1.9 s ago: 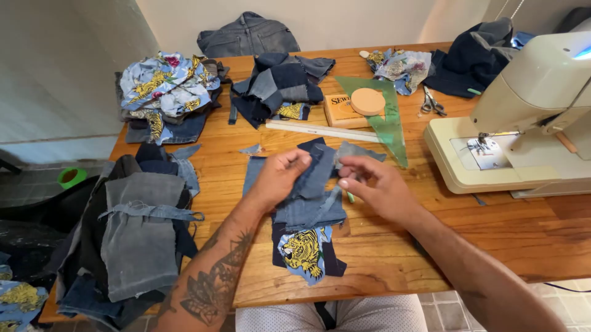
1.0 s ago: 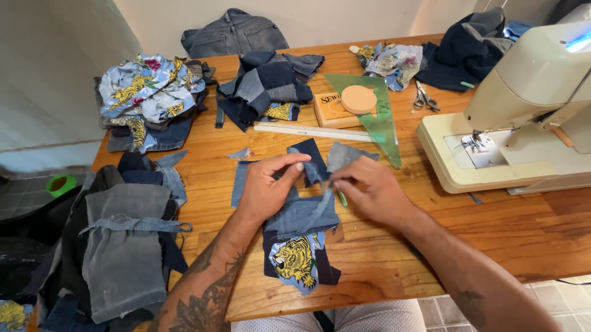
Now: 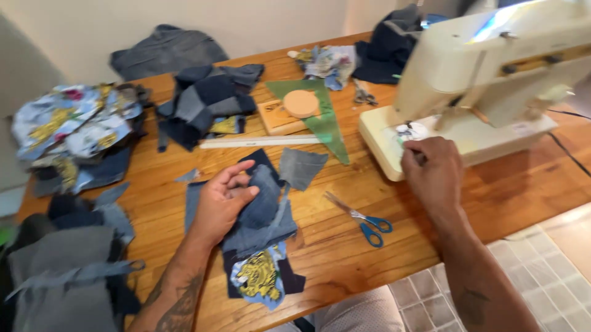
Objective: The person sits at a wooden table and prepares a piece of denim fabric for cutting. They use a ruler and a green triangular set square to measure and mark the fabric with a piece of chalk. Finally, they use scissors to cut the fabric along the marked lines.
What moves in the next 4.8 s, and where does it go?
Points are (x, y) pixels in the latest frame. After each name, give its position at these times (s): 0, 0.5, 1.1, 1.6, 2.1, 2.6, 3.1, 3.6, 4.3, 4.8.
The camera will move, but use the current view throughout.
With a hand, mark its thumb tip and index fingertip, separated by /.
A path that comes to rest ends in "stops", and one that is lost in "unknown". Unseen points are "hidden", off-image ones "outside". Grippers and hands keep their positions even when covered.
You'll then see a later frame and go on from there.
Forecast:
small blue denim patch: (262, 196) (256, 217) (307, 214) (271, 209) stops
green chalk stick: (344, 173) (400, 147) stops
three-panel denim patchwork strip: (261, 241) (261, 241) (256, 240) (231, 212) (228, 199) (262, 165) (259, 215) (260, 233) (231, 251) (227, 251)
tiger print fabric cutout: (259, 277) (259, 277) (259, 277) (230, 253) (234, 231) (221, 252) (180, 267) (178, 251) (152, 285) (171, 292)
thin denim offcut strip: (280, 210) (280, 210) (280, 210) (258, 182) hidden hidden hidden hidden hidden (322, 180)
left hand: (256, 190)/(248, 162) (278, 207)/(275, 171) (243, 235)/(240, 222) (226, 174)/(234, 170) (213, 154)/(225, 149) (219, 217)/(221, 207) (188, 232)/(184, 223) (191, 224)/(191, 204) (158, 254)/(159, 226) (192, 271)/(183, 267)
right hand: (406, 152)/(407, 145) (286, 212)/(278, 162) (333, 207)/(337, 203) (272, 195)/(268, 153) (253, 168)/(247, 161) (320, 106)/(331, 101) (340, 193)/(348, 194) (349, 230)/(364, 233) (333, 225)/(333, 230) (275, 258)/(279, 244)

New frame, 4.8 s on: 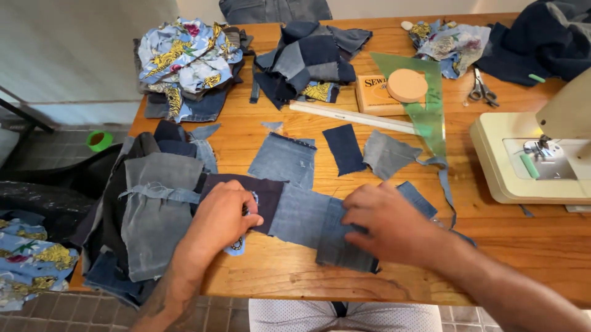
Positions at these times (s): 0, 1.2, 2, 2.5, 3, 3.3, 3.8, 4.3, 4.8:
three-panel denim patchwork strip: (299, 217) (314, 231) (293, 231) (293, 211) (285, 239) (281, 238) (290, 248) (287, 247) (297, 201)
tiger print fabric cutout: (240, 235) (237, 122) stops
light blue denim square: (284, 162) (284, 162) (316, 138) (312, 110) (322, 156) (327, 169) (329, 155) (334, 149) (334, 149)
left hand: (258, 222)/(251, 216) (248, 174)/(238, 162) (294, 198)/(273, 146) (301, 140)/(292, 128) (286, 190)/(285, 175) (276, 161)/(277, 156) (285, 254)/(286, 242) (286, 216)/(279, 181) (288, 158)/(287, 151)
right hand: (342, 239)/(349, 227) (303, 150)/(309, 129) (335, 133)/(336, 121) (309, 133)/(303, 124) (353, 159)/(350, 152) (355, 182)/(318, 144) (337, 181)/(329, 179) (300, 197)/(302, 194) (325, 202)/(322, 192)

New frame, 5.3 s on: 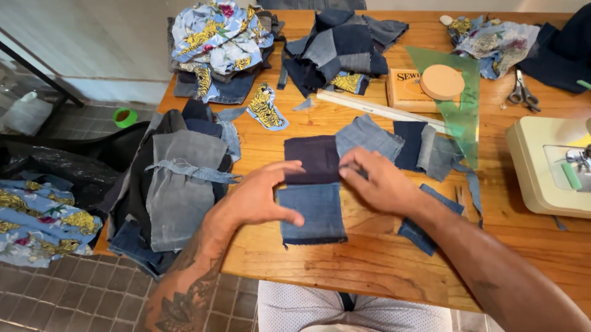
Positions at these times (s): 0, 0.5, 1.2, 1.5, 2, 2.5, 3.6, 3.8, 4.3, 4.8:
three-panel denim patchwork strip: (312, 190) (312, 187) (313, 189) (314, 188) (312, 203) (313, 194) (307, 164) (317, 155) stops
light blue denim square: (368, 138) (363, 145) (378, 130) (388, 127) (321, 182) (327, 163) (328, 62) (340, 40) (333, 68) (341, 63)
left hand: (308, 225)/(305, 172) (301, 186)/(297, 182) (298, 183)/(290, 188) (297, 176)/(284, 191) (302, 197)/(298, 184) (308, 200)/(302, 158) (316, 93)/(311, 100) (314, 71)/(316, 71) (314, 94)/(320, 66) (323, 101)/(317, 49)
right hand: (342, 173)/(340, 165) (359, 179)/(358, 160) (409, 113)/(401, 115) (429, 97)/(417, 104) (342, 195)/(334, 188) (339, 170)/(338, 155) (348, 90)/(344, 83) (356, 62)/(355, 50) (359, 84)/(381, 22) (365, 94)/(387, 32)

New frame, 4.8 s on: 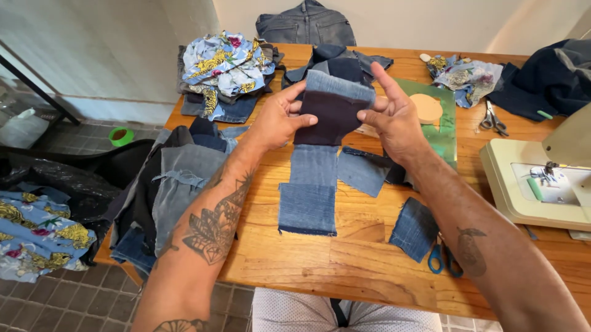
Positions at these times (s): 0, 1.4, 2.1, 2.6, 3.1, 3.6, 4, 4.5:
small blue denim patch: (414, 230) (414, 230) (414, 230) (414, 230) (414, 230) (411, 230) (380, 189) (388, 182)
three-panel denim patchwork strip: (314, 164) (315, 195) (316, 190) (316, 190) (316, 190) (316, 190) (316, 190) (323, 188)
light blue denim square: (339, 88) (460, 145) stops
denim piece with dark hem: (362, 172) (362, 172) (362, 172) (362, 172) (362, 150) (376, 153) stops
small navy denim patch: (396, 174) (395, 150) (416, 149) (395, 158) (398, 149) (413, 157) stops
left hand: (321, 121)/(316, 77) (291, 206)/(305, 208) (298, 204)/(306, 207) (293, 206)/(306, 207) (293, 207)/(307, 206) (285, 205)/(310, 202) (294, 205)/(312, 201) (296, 206)/(312, 201)
right hand: (357, 116)/(376, 65) (395, 175)/(400, 176) (411, 155)/(412, 155) (430, 162)/(407, 159) (377, 184)/(369, 176) (415, 224)/(422, 211) (386, 175)/(392, 173) (395, 181)/(397, 176)

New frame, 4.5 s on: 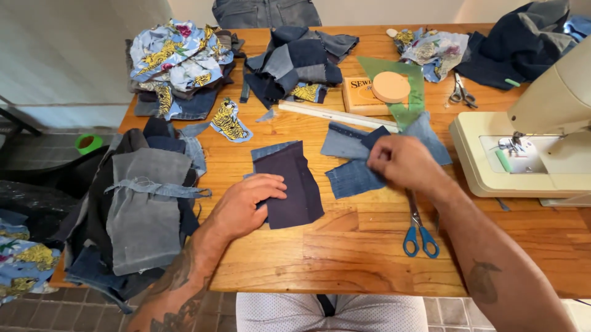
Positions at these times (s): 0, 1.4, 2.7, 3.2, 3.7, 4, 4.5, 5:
three-panel denim patchwork strip: (287, 185) (338, 91) (420, 148) stops
light blue denim square: (428, 136) (401, 81) (390, 117) stops
frayed light blue denim strip: (158, 188) (158, 188) (169, 185) (90, 158) (120, 169) (114, 169) stops
large grey denim rectangle: (147, 211) (147, 211) (147, 211) (144, 211) (263, 209) (279, 207) (311, 220) (311, 220)
left hand: (266, 205)/(282, 198) (315, 86)/(316, 77) (153, 175)/(160, 167) (66, 161)/(69, 150) (171, 182)/(168, 178) (299, 232)/(294, 194) (286, 252)/(271, 192) (312, 242)/(304, 196)
right hand: (367, 168)/(369, 162) (370, 89)/(377, 78) (197, 164)/(183, 148) (183, 164)/(185, 164) (329, 208)/(343, 211) (320, 219)/(315, 209) (339, 267)/(350, 198) (313, 239)/(314, 192)

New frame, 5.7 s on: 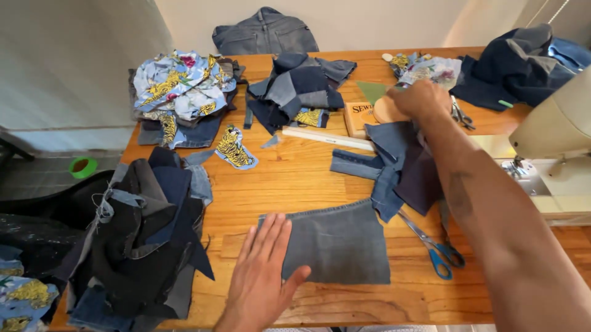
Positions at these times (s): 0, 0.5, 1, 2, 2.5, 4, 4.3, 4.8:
green chalk stick: (507, 185) (507, 185) (507, 185) (507, 185) (507, 185) hidden hidden (320, 232)
green triangular set square: (380, 92) (413, 65) (397, 112) (348, 259) (349, 264) (389, 179) stops
round peach disc: (388, 110) (396, 83) hidden hidden hidden hidden hidden hidden
long white ruler: (329, 138) (329, 138) (329, 138) (329, 138) (329, 138) (292, 278) (285, 293) (282, 296)
left hand: (309, 268)/(290, 223) (310, 277)/(303, 237) (273, 271)/(275, 247) (341, 175)/(344, 164) (264, 203)/(264, 191) (283, 261)/(287, 268) (271, 274)/(280, 284) outside/(292, 298)
right hand: (391, 90)/(417, 93) (448, 65)/(442, 65) unknown

